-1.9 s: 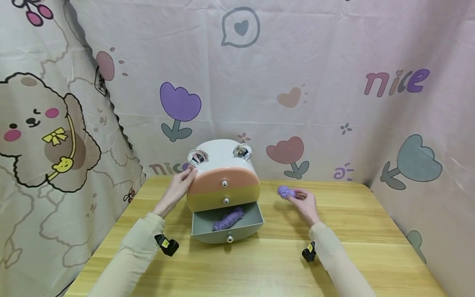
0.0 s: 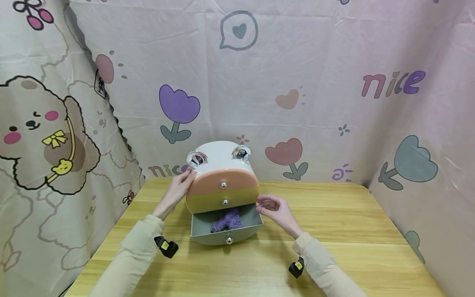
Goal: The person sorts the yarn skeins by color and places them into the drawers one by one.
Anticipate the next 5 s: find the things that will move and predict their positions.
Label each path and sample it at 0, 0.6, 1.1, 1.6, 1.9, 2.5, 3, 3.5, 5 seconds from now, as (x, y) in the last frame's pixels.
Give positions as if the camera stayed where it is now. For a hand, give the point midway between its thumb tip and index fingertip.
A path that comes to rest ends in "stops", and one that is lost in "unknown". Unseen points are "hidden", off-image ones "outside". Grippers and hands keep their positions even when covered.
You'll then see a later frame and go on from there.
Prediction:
gray-green drawer with silver knob: (226, 229) (226, 229) (226, 229) (226, 229) (226, 229) (227, 229) (227, 226) (227, 222) (224, 214)
right hand: (253, 207) (252, 213) (242, 231) (233, 240) (228, 246) (224, 246) (225, 242) (224, 234) (221, 221)

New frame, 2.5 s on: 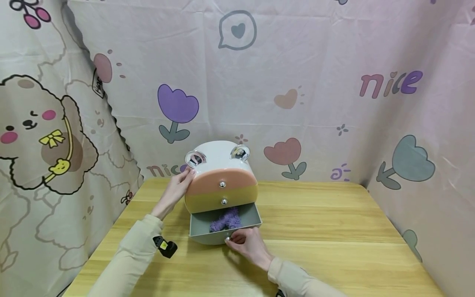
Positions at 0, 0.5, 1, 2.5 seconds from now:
gray-green drawer with silver knob: (226, 229) (226, 226) (225, 222) (223, 214)
right hand: (222, 246) (224, 242) (223, 234) (219, 221)

